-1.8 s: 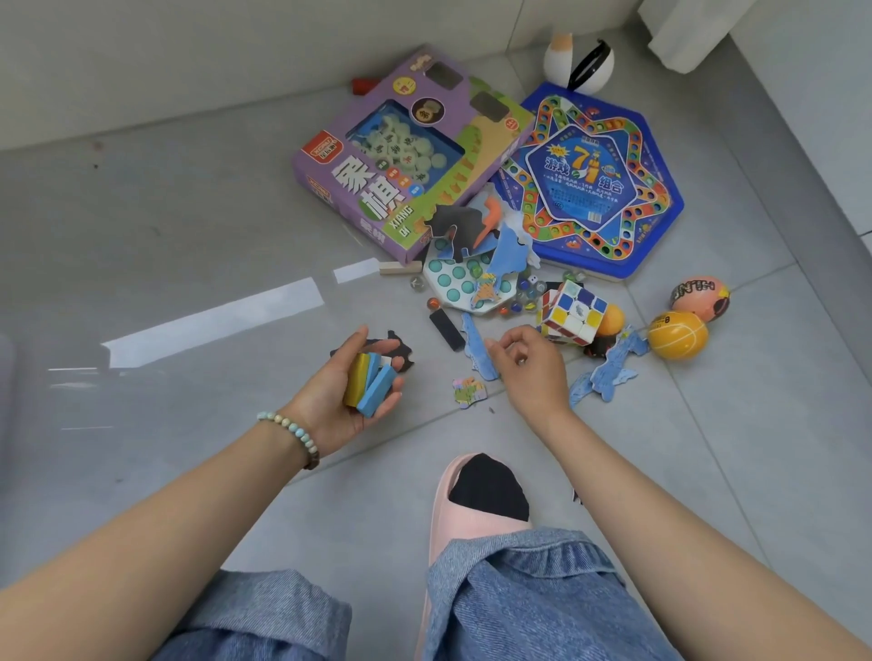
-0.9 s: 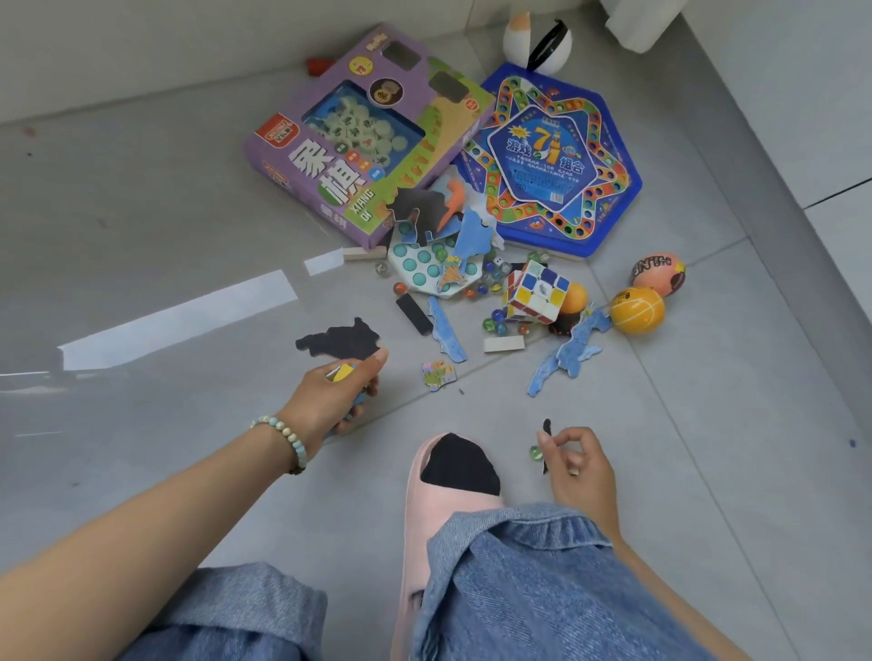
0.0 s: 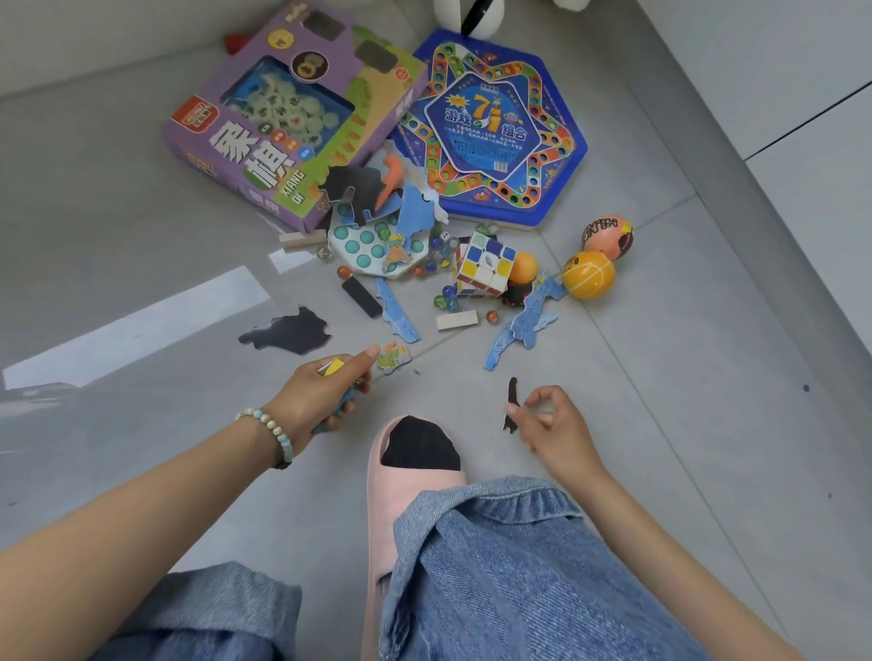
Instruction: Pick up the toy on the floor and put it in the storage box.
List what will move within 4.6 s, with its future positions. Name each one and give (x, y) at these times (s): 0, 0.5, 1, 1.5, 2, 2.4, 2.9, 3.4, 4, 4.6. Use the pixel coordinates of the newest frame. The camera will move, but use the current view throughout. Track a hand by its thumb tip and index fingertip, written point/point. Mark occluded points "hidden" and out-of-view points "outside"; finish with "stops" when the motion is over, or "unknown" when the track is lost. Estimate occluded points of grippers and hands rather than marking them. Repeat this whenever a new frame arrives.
bunch of yellow and blue blocks: (338, 379) (321, 379) (311, 383) (166, 297) hidden hidden hidden hidden hidden hidden
small thin dark puzzle piece: (511, 405) (496, 404) (486, 385) (258, 250) hidden hidden hidden hidden hidden hidden
dark jagged puzzle piece: (352, 187) (352, 187) (352, 187) (352, 187) (352, 187) (352, 187) (352, 187) (352, 187) (351, 185) (327, 208)
left hand: (378, 343)/(369, 380) (359, 338)/(354, 378) (349, 341)/(344, 381) (222, 242)/(243, 284) unknown
right hand: (508, 403)/(525, 405) (491, 413)/(504, 418) (483, 391)/(498, 387) (270, 250)/(280, 253) unknown

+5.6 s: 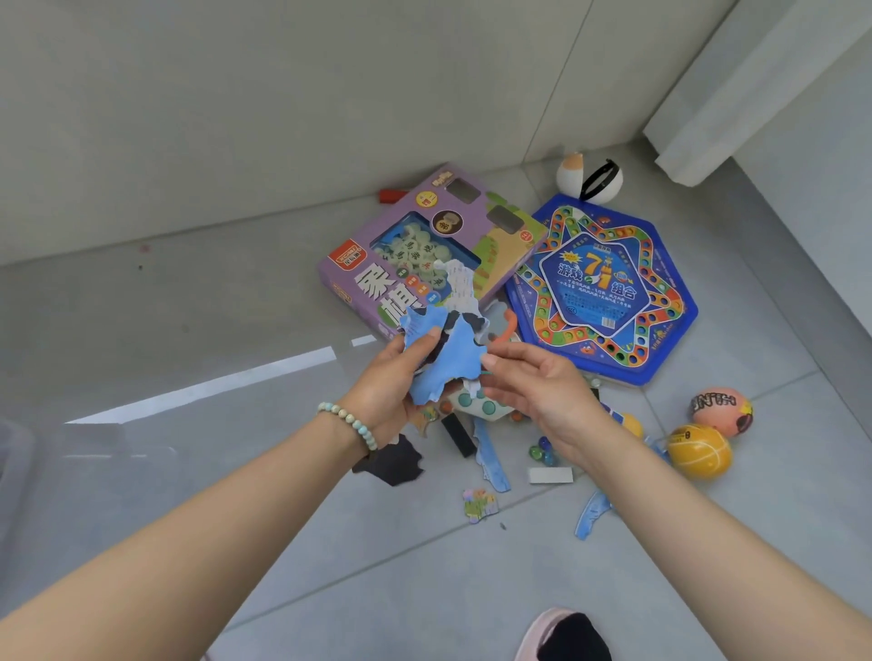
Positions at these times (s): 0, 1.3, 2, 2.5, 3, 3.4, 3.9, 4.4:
wide blue puzzle piece: (447, 357) (371, 365) (315, 413) (321, 449) (294, 460) (310, 458) (336, 444) (331, 451)
orange plastic toy piece: (507, 324) (378, 358) (323, 413) (325, 459) (295, 476) (313, 469) (342, 469) (341, 475)
pale gray puzzle piece: (461, 288) (394, 306) (335, 357) (346, 382) (314, 402) (334, 394) (378, 389) (375, 394)
small orange patterned puzzle piece: hidden (414, 419) (420, 418) (328, 432) (314, 446) (329, 440) hidden hidden
large black puzzle piece: (392, 462) (392, 462) (392, 462) (392, 462) (387, 462) (365, 416) (382, 453) (377, 459)
narrow blue puzzle piece: (490, 459) (490, 459) (490, 459) (490, 459) (490, 459) (490, 459) (490, 459) (479, 446)
left hand: (439, 332)/(450, 321) (376, 332)/(394, 335) (325, 389)/(338, 385) (312, 405)/(353, 419) (302, 432)/(318, 430) (313, 423)/(340, 427) (368, 423)/(385, 417) (364, 429)/(378, 425)
right hand: (480, 359)/(482, 353) (426, 323)/(427, 315) (411, 418)/(419, 404) (350, 418)/(350, 416) (383, 485)/(392, 445) (382, 422)/(389, 422) (475, 448)/(498, 437) (450, 446)/(477, 436)

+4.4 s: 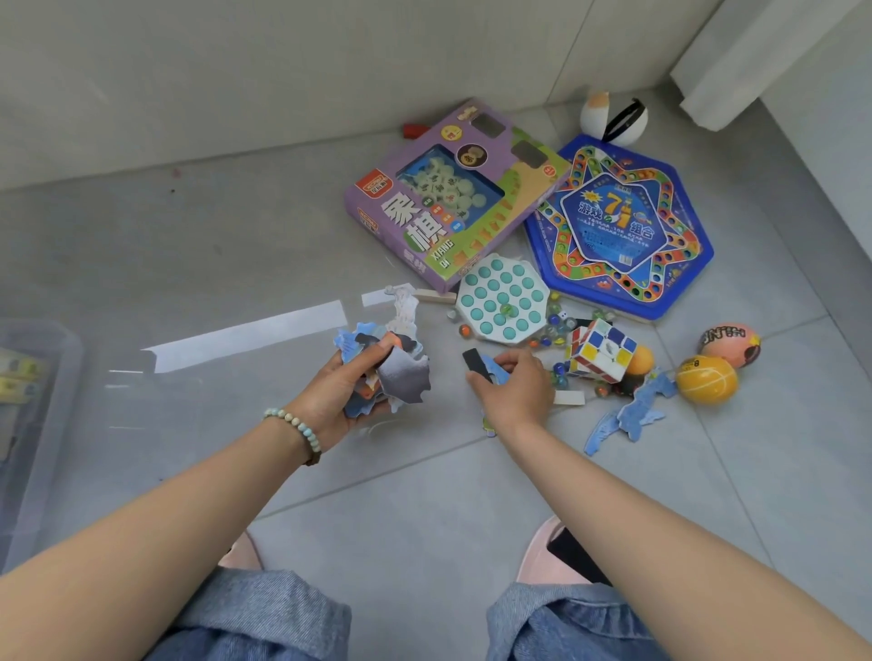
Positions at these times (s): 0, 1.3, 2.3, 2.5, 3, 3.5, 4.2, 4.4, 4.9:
narrow blue puzzle piece: (496, 371) outside hidden hidden hidden hidden hidden hidden hidden
small green and pink puzzle piece: (489, 427) (489, 427) (489, 427) (489, 427) (493, 417) (491, 391) (520, 362) (509, 360) hidden
white rectangular block: (568, 398) (568, 398) (568, 398) (568, 398) (568, 398) (551, 374) (524, 380) (518, 376) outside
Rubik's cube: (602, 350) (602, 350) (602, 350) (602, 350) (602, 350) (602, 350) (593, 348) (590, 335) outside

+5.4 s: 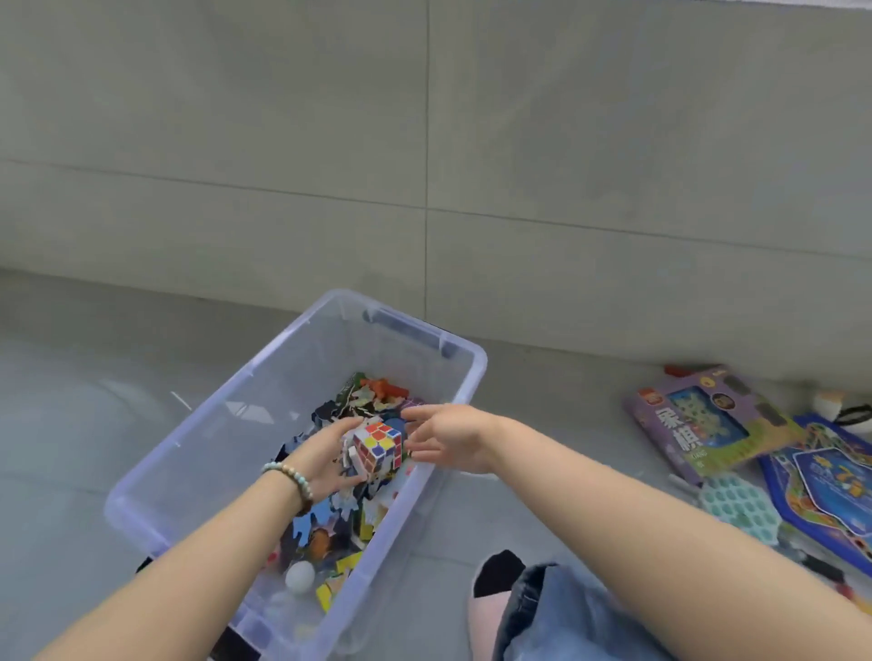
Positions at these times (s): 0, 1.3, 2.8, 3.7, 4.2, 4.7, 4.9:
pink ball with black markings: outside outside (831, 520) (744, 527) (719, 529) (712, 529) (711, 527)
yellow ball with white lines: outside outside (793, 566) (695, 564) (677, 567) stops
small orange ball: (869, 619) (869, 619) (869, 619) outside (836, 634) (815, 631) (807, 623)
teal glass marble: hidden hidden hidden (815, 608) (815, 608) (798, 601) (798, 602)
amber glass marble: hidden hidden hidden (815, 629) (810, 625) (806, 621) (809, 602)
left hand: (370, 422)/(374, 430) outside (845, 503)/(836, 547) (764, 518)/(734, 516) (734, 521)/(711, 520) (726, 517)/(699, 517) (724, 515)/(696, 516)
right hand: (415, 444)/(402, 417) outside (863, 588)/outside outside (799, 608)/(808, 599) (788, 611)/(784, 584) (782, 600)/(776, 586)

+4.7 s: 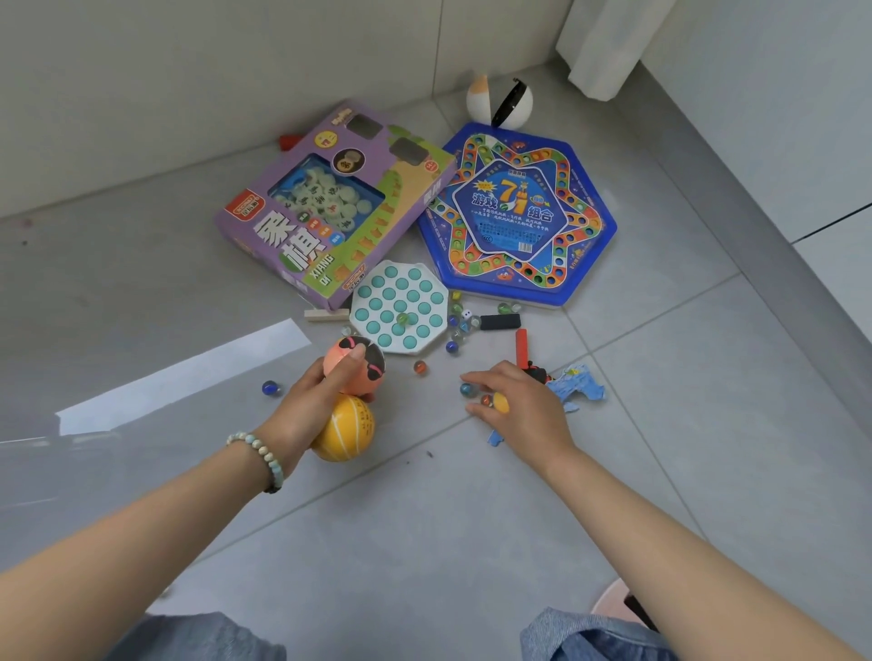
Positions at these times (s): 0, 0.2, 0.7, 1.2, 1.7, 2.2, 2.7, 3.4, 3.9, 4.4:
small orange ball: (500, 401) (493, 396) (501, 379) hidden hidden hidden hidden hidden hidden hidden
teal glass marble: (469, 390) (469, 390) (472, 369) hidden hidden hidden hidden hidden hidden hidden
amber glass marble: (486, 399) (463, 398) (340, 394) hidden hidden hidden hidden hidden hidden hidden
dark blue glass marble: (271, 388) (271, 388) (271, 388) (271, 388) (271, 388) (271, 388) (271, 388) (304, 374) hidden hidden
blue glass marble: (452, 348) (452, 348) (452, 348) (452, 348) (452, 348) (452, 348) (452, 348) (452, 348) (437, 358) (444, 356)
right hand: (466, 402)/(461, 372) (459, 393)/(455, 378) (463, 371)/(462, 359) unknown

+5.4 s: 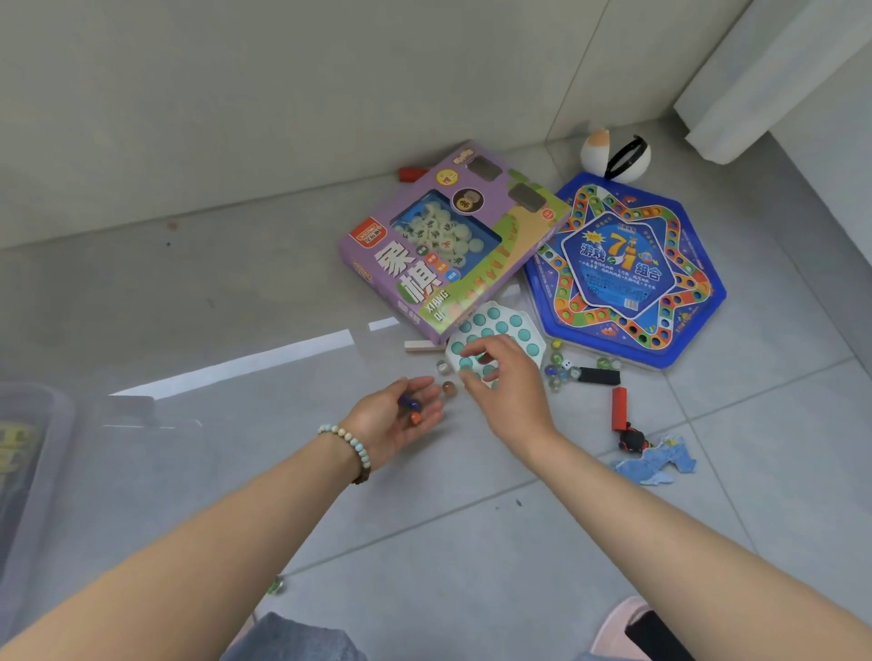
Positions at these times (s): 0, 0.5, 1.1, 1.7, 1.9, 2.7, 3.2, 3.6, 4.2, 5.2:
long branching blue puzzle piece: (654, 463) (654, 463) (654, 463) (654, 463) (654, 463) (654, 463) (654, 463) (654, 463) (654, 463) (619, 469)
dark blue glass marble: (406, 402) (399, 400) (398, 395) (373, 396) (343, 392) (291, 436) (229, 498) (245, 488) hidden hidden
orange glass marble: (416, 417) (406, 421) (399, 412) hidden hidden hidden (231, 527) (252, 513) hidden hidden
blue glass marble: (416, 406) (411, 410) (406, 403) hidden hidden hidden (235, 510) (254, 499) hidden hidden
reddish glass marble: (448, 388) (448, 388) hidden hidden hidden hidden hidden (239, 507) hidden hidden
clear glass marble: (444, 367) (444, 367) (444, 367) (429, 364) hidden hidden hidden (250, 481) hidden hidden
green swirled glass marble: (275, 585) (275, 585) (275, 585) (275, 585) (275, 585) (275, 585) (259, 590) (308, 518) hidden hidden
left hand: (408, 378)/(436, 383) (404, 381)/(432, 385) (401, 376)/(421, 371) (372, 365)/(382, 382) (336, 362)/(346, 382) (292, 398)/(294, 424) (234, 460)/(259, 476) (245, 456)/(280, 462) (508, 434)/(481, 479) (583, 427)/(581, 465)
right hand: (460, 373)/(458, 356) (450, 369)/(448, 355) (450, 409)/(452, 387) (421, 371)/(421, 351) (419, 370)/(415, 347) (350, 454)/(352, 439) (261, 594)/(257, 563) (304, 521)/(310, 509) (586, 477)/(599, 455) (616, 468)/(640, 426)

